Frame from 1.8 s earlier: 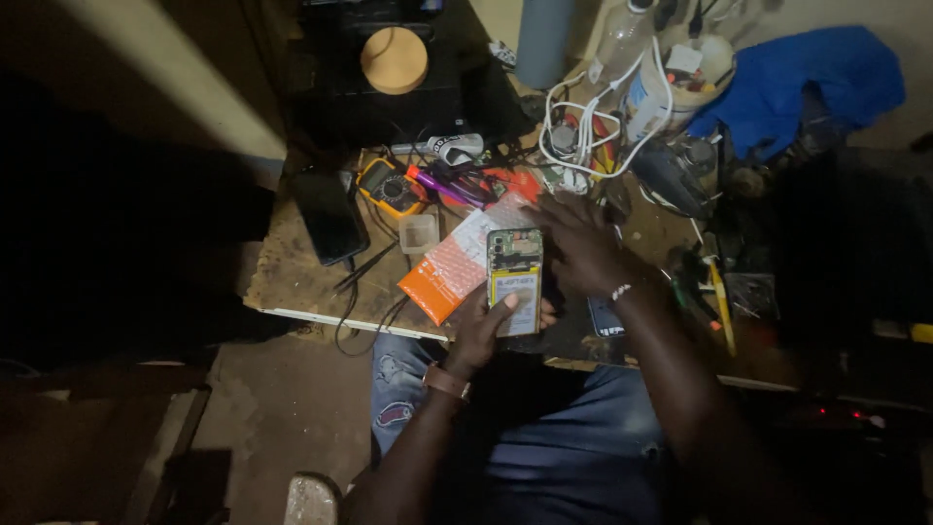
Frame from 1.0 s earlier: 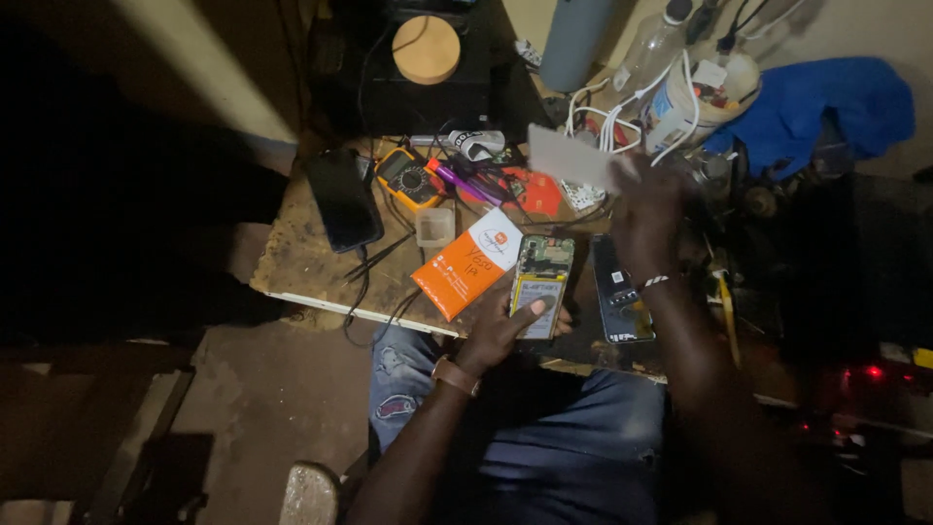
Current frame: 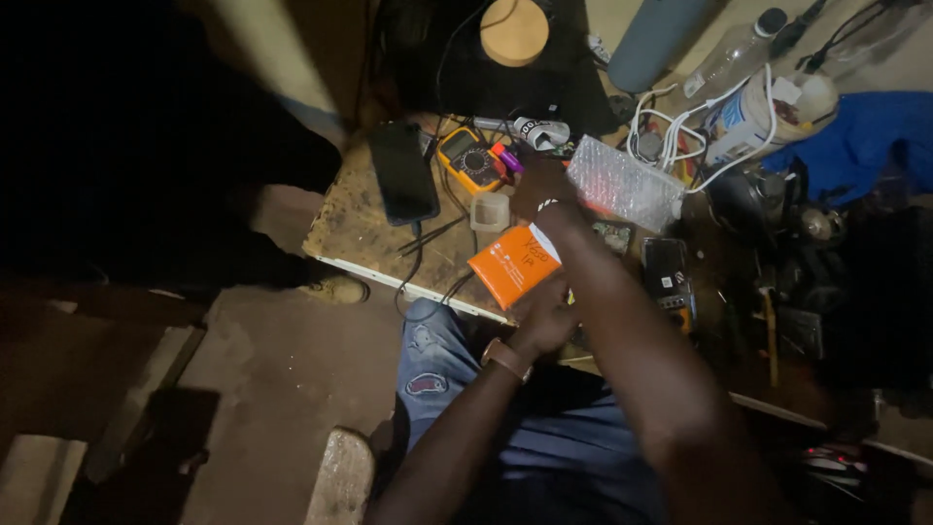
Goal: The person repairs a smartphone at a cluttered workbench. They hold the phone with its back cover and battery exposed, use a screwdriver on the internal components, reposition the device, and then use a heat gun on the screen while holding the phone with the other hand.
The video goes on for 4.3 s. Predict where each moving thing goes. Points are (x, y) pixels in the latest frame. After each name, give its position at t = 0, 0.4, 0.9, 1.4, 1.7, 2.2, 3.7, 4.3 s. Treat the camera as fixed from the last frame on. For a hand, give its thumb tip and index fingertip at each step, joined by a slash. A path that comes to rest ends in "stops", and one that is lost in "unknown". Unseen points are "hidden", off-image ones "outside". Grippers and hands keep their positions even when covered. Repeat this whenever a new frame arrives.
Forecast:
smartphone with back cover removed: (602, 255) (603, 252) (603, 255) (583, 285) (586, 287) (592, 294) (607, 312) (607, 316)
yellow-edged phone battery: hidden hidden hidden (580, 299) (581, 300) (586, 306) (600, 327) (602, 330)
thin metal pry tool: hidden hidden (517, 197) (626, 245) (744, 377) (725, 388) (701, 364) (703, 335)
left hand: (595, 293)/(601, 281) (593, 297)/(600, 288) (595, 295)/(602, 287) (612, 293)/(607, 294) (563, 259)/(609, 293) (555, 260)/(616, 297) (593, 280)/(631, 327) (595, 292)/(623, 325)
right hand: (527, 198)/(528, 180) (518, 208)/(540, 214) (508, 212)/(535, 213) (663, 226)/(659, 224) (763, 376)/(745, 362) (725, 391)/(708, 373) (682, 349)/(678, 337) (679, 321)/(677, 315)

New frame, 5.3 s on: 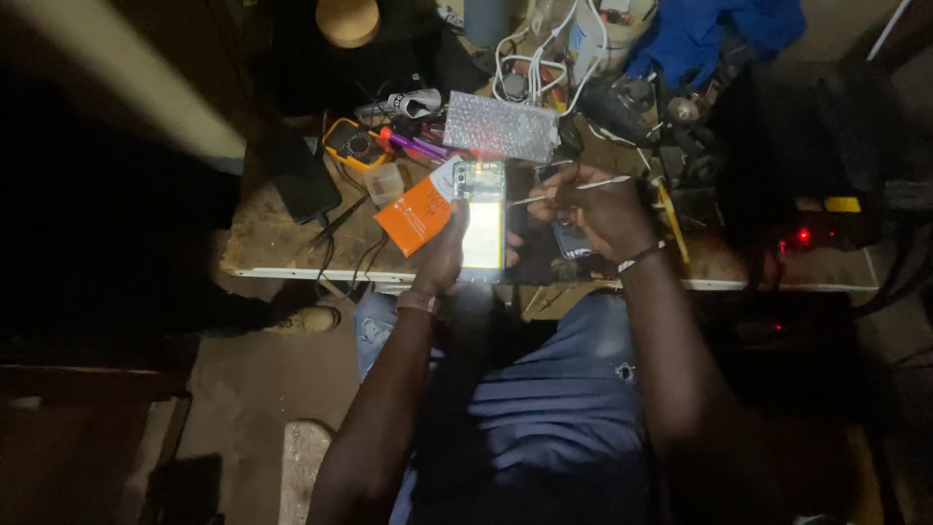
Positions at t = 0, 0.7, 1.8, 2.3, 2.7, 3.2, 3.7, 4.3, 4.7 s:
thin metal pry tool: (570, 190) (562, 199) (556, 204) (570, 205) (570, 205) (554, 206) (561, 204) (553, 220) (610, 212)
left hand: (462, 197)/(507, 227) (460, 216)/(504, 245) (492, 220)/(498, 216) (516, 219)/(473, 191) (506, 215)/(485, 190) (497, 209)/(478, 182) (511, 226)/(481, 183) (509, 216)/(495, 192) (488, 207)/(474, 184)
right hand: (547, 192)/(544, 184) (542, 203)/(543, 197) (544, 211)/(542, 207) (541, 206)/(535, 206) (542, 200)/(537, 200) (542, 204)/(535, 197) (533, 204)/(530, 198) (519, 227)/(515, 224) (573, 207)/(551, 195)

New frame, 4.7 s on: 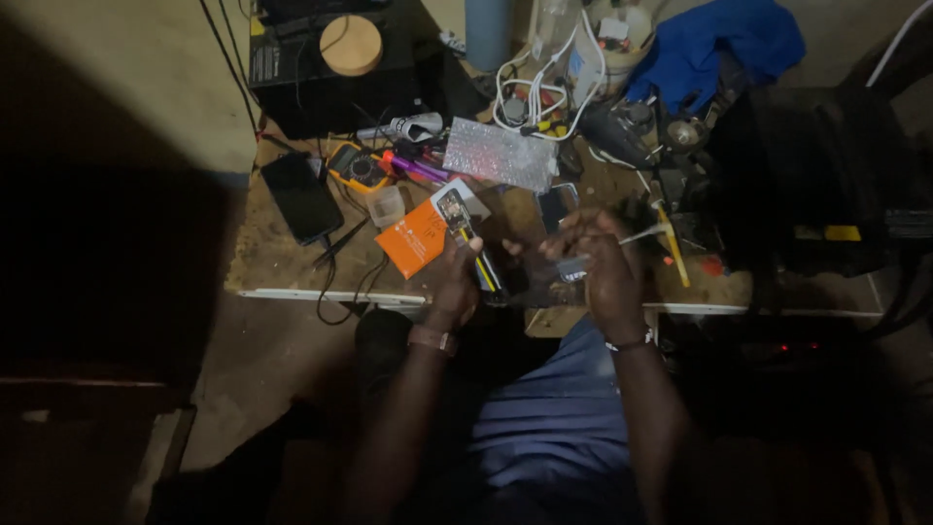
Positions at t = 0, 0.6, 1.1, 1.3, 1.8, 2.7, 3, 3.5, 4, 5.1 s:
smartphone with back cover removed: (471, 245) (474, 250) (499, 245) (495, 238) (483, 241) (477, 250) (478, 257) (481, 258) (481, 257) (359, 313)
yellow-edged phone battery: (475, 260) (476, 265) (468, 270) (469, 265) (486, 248) (614, 208) (611, 224) (580, 221) stops
thin metal pry tool: (609, 245) (566, 251) (538, 256) hidden hidden hidden (643, 251) (613, 245) (612, 238) hidden
left hand: (490, 238)/(477, 215) (475, 241)/(482, 225) (419, 242)/(467, 230) (423, 236)/(467, 225) (427, 229)/(471, 212) (445, 236)/(487, 218) (470, 248)/(492, 231) (481, 262)/(498, 234) (482, 253)/(500, 240) (346, 320)/(374, 287)
right hand: (573, 240)/(551, 228) (509, 276)/(503, 287) (539, 265)/(538, 279) (505, 281)/(514, 259) (499, 273)/(496, 257) (615, 241)/(626, 240) (619, 235)/(632, 237) (584, 235)/(597, 230) (591, 247)/(589, 242) (459, 222)/(472, 211)

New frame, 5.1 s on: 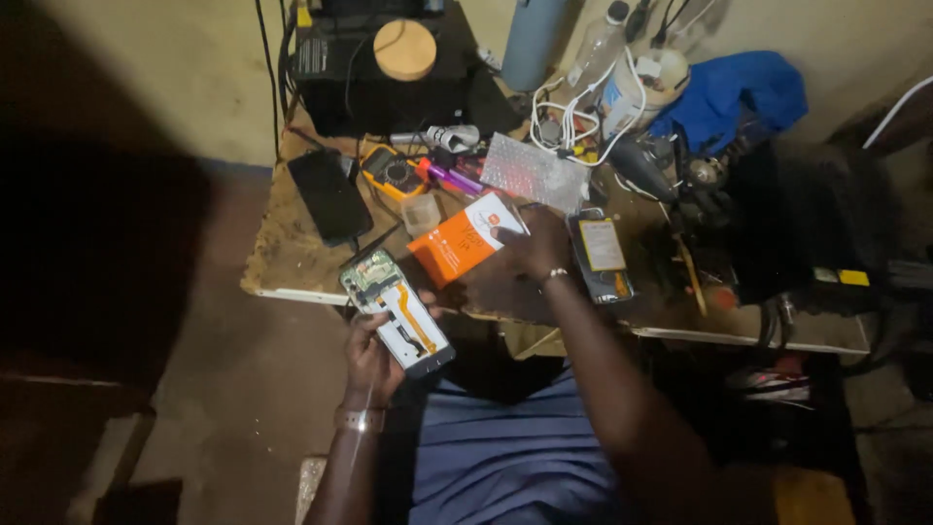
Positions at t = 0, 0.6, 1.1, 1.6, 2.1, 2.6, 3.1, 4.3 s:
smartphone with back cover removed: (397, 312) (385, 304) (385, 310) (429, 308) (453, 342) (531, 312) (516, 245) (522, 253)
thin metal pry tool: hidden (536, 213) (731, 309) (877, 329) (798, 308) (722, 289) (651, 271) (651, 271)
flat orange and white box: (468, 238) (479, 236) (651, 263) (859, 258) (824, 233) stops
left hand: (384, 319)/(413, 288) (374, 311)/(398, 279) (369, 314)/(395, 284) (417, 314)/(434, 284) (442, 334)/(464, 322) (495, 273)/(559, 293) (490, 212)/(543, 230) (497, 223)/(528, 221)
right hand: (494, 233)/(505, 223) (521, 223)/(525, 229) (679, 302)/(691, 281) (829, 311)/(832, 303) (791, 332)/(801, 315) (653, 265)/(653, 256) (600, 248)/(600, 235) (555, 280)/(550, 277)

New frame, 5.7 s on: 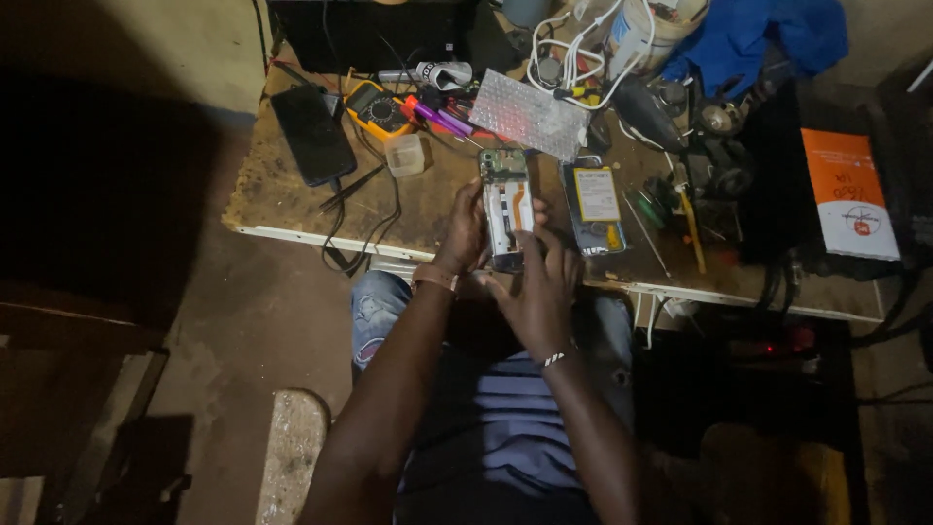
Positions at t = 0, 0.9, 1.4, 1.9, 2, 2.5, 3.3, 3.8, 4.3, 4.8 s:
smartphone with back cover removed: (507, 209) (516, 198) (517, 205) (519, 204) (517, 203) (516, 208) (525, 210) (524, 211) (498, 184) (526, 210)
left hand: (490, 173)/(530, 185) (510, 193)/(502, 162) (504, 194)/(498, 166) (506, 197)/(499, 163) (506, 196)/(500, 164) (501, 197)/(496, 169) (510, 203)/(508, 173) (510, 206)/(509, 177) (497, 187)/(500, 171) (525, 196)/(527, 182)
right hand: (484, 281)/(515, 234) (555, 260)/(550, 239) (535, 265)/(536, 246) (535, 268)/(536, 249) (535, 268)/(535, 251) (536, 266)/(535, 250) (537, 268)/(535, 255) (542, 254)/(535, 256) (646, 263)/(645, 247) (793, 255)/(860, 238)

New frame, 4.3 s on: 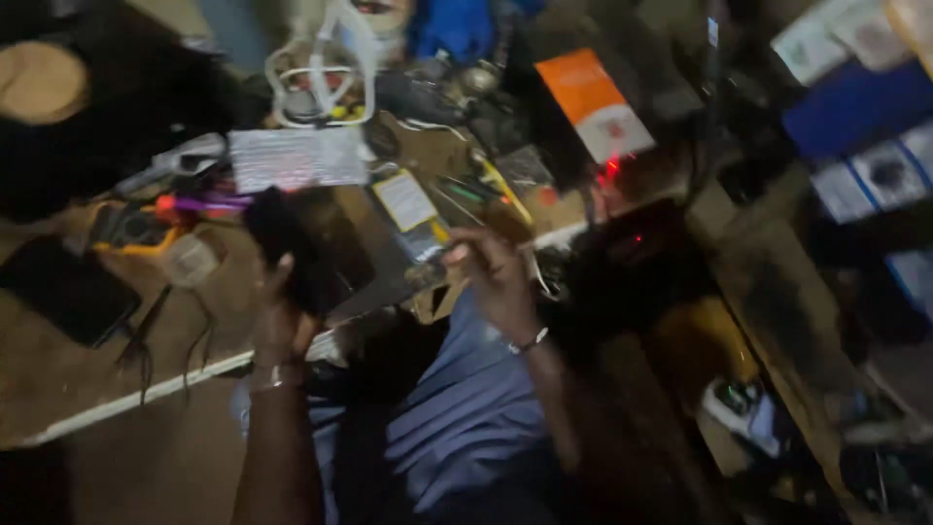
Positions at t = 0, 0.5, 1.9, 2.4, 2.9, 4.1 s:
smartphone with back cover removed: (296, 251) (334, 263) (327, 262) (357, 251) (330, 257) (311, 275)
flat orange and white box: (593, 106) (595, 125) (564, 89) stops
left hand: (293, 256)/(293, 236) (323, 251)/(321, 236) (325, 264)/(304, 237) (348, 249)/(315, 224) (319, 263)/(290, 229) (279, 264)/(303, 238)
right hand: (465, 253)/(459, 238) (577, 181)/(607, 148) (616, 185)/(671, 154) (530, 165)/(557, 137) (570, 150)/(570, 137) (669, 205)/(657, 194)

